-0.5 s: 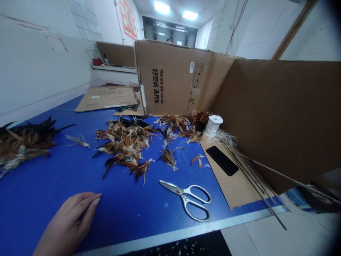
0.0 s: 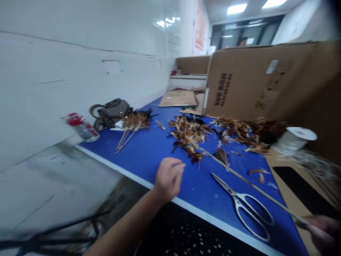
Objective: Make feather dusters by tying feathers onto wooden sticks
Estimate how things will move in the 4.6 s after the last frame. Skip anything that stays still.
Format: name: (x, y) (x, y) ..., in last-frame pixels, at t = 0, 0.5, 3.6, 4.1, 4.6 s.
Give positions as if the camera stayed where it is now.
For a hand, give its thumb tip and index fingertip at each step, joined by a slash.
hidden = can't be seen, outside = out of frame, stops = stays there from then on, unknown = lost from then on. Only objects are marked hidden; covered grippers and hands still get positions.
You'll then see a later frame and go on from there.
wooden stick: hidden (194, 180) (185, 170) (173, 184) (135, 194)
silver scissors: (234, 195) (234, 195) hidden (194, 197) (166, 203)
left hand: (178, 171)/(183, 166) (190, 187)/(197, 184) (191, 174)/(194, 176) (177, 185)/(165, 196) (139, 193)/(129, 210)

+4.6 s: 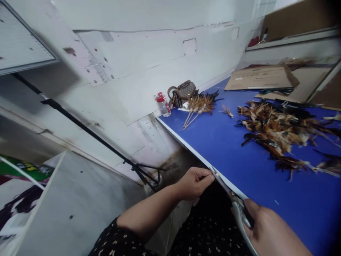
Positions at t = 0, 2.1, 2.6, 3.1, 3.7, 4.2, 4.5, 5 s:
wooden stick: (211, 175) (240, 202) (242, 174) (231, 164) (245, 153) (238, 154) (237, 164) (238, 163)
silver scissors: (235, 200) hidden outside stops
black feather bunch: hidden hidden hidden (308, 104) (268, 104) (299, 93) (313, 129) (298, 127)
brown feather tuft: (290, 164) (290, 164) (288, 166) (313, 188) stops
left hand: (217, 177)/(204, 186) (295, 149)/(283, 150) (292, 114)/(288, 117) (263, 124)/(263, 127) (273, 128)/(274, 137) (266, 124)/(266, 132) (285, 136)/(278, 146) (292, 143)/(286, 152)

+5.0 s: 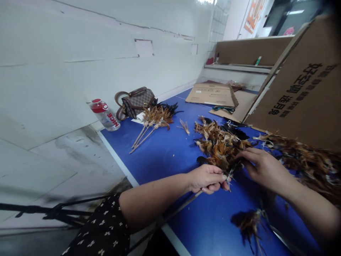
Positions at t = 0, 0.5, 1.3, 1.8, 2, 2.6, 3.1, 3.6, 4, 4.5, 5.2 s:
wooden stick: (184, 205) (180, 215) (178, 211) (180, 212) (179, 212) (179, 212) (178, 211) (177, 212) (179, 209) (184, 200) (187, 191)
black feather bunch: (235, 166) (230, 158) (240, 160) (240, 159) (234, 158) (230, 157) (227, 159) (236, 158) (237, 158) (222, 150) (212, 138)
black feather tuft: hidden hidden hidden hidden hidden hidden hidden hidden hidden (236, 132) (231, 124)
left hand: (232, 178)/(228, 183) (230, 173)/(222, 177) (226, 171)/(227, 181) (232, 179)/(229, 182) (230, 177)/(221, 179) (229, 179)/(225, 181) (228, 179)/(224, 182) (228, 178)/(222, 183) (227, 178)/(222, 183) (219, 169)/(214, 174) (215, 162)/(212, 167)
right hand: (244, 160)/(233, 159) (231, 166)/(235, 174) (231, 162)/(237, 177) (231, 163)/(234, 176) (231, 164)/(232, 175) (228, 167)/(228, 176) (226, 167)/(227, 180) (226, 169)/(228, 180) (225, 170)/(227, 180) (228, 154)/(233, 164) (241, 124)/(242, 125)

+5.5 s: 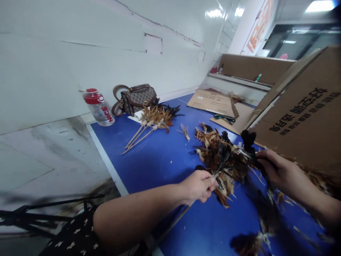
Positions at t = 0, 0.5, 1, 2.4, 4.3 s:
wooden stick: (178, 218) (169, 231) (167, 238) (183, 248) (183, 242)
black feather bunch: (223, 155) (230, 165) (232, 187) (241, 169) (232, 174)
black feather tuft: (249, 146) (243, 185) hidden hidden hidden
left hand: (220, 179)/(215, 185) (224, 191)/(219, 195) (230, 205)/(223, 209) (237, 201)/(228, 207) (232, 206)/(220, 204)
right hand: (258, 160)/(254, 157) (266, 193)/(245, 186) (245, 184)/(231, 186) (231, 181)/(226, 195) (224, 186)/(222, 201)

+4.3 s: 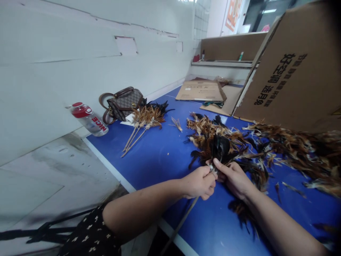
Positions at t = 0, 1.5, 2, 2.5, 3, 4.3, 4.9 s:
wooden stick: (186, 213) (188, 217) (187, 214) (184, 219) (185, 223) (183, 192) (181, 186)
black feather bunch: (220, 149) (222, 148) (218, 144) (221, 145) (225, 149) (200, 125) (201, 123)
black feather tuft: (257, 173) (257, 173) (242, 172) (257, 144) (242, 146) hidden hidden
left hand: (223, 176)/(214, 178) (221, 168)/(215, 176) (219, 163)/(212, 172) (217, 182)/(212, 174) (219, 187)/(218, 179) (203, 144)/(199, 153) (200, 142)/(198, 152)
right hand: (213, 161)/(215, 175) (213, 164)/(212, 170) (249, 164)/(245, 163) (257, 157)/(261, 160) (224, 160)/(229, 170) (238, 133)/(239, 137) (227, 125)/(229, 125)

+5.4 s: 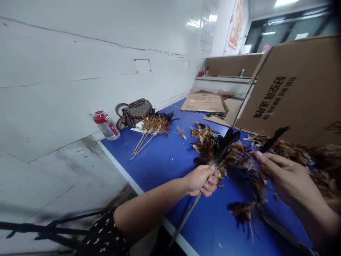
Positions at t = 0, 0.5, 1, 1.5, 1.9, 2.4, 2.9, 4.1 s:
wooden stick: (188, 214) (202, 238) (214, 236) (186, 197) (174, 180) (174, 183) (182, 206) (222, 238)
black feather bunch: (224, 146) (256, 159) (256, 161) (203, 137) (186, 130) (185, 131) (198, 136) (264, 159)
long black feather: (272, 140) (269, 163) hidden hidden hidden hidden hidden hidden
black feather tuft: hidden hidden hidden hidden (204, 127) (217, 119) (265, 171) (283, 178)
left hand: (219, 164)/(214, 174) (248, 183)/(239, 190) (256, 192)/(244, 196) (205, 156)/(198, 164) (187, 144)/(185, 153) (187, 145)/(184, 154) (202, 155)/(195, 161) (265, 184)/(247, 186)
right hand: (255, 157)/(254, 163) (250, 176)/(250, 188) (246, 174)/(250, 188) (231, 134)/(233, 143) (205, 126)/(207, 125) (222, 121)/(221, 120) (283, 191)/(267, 189) (282, 196)/(272, 196)

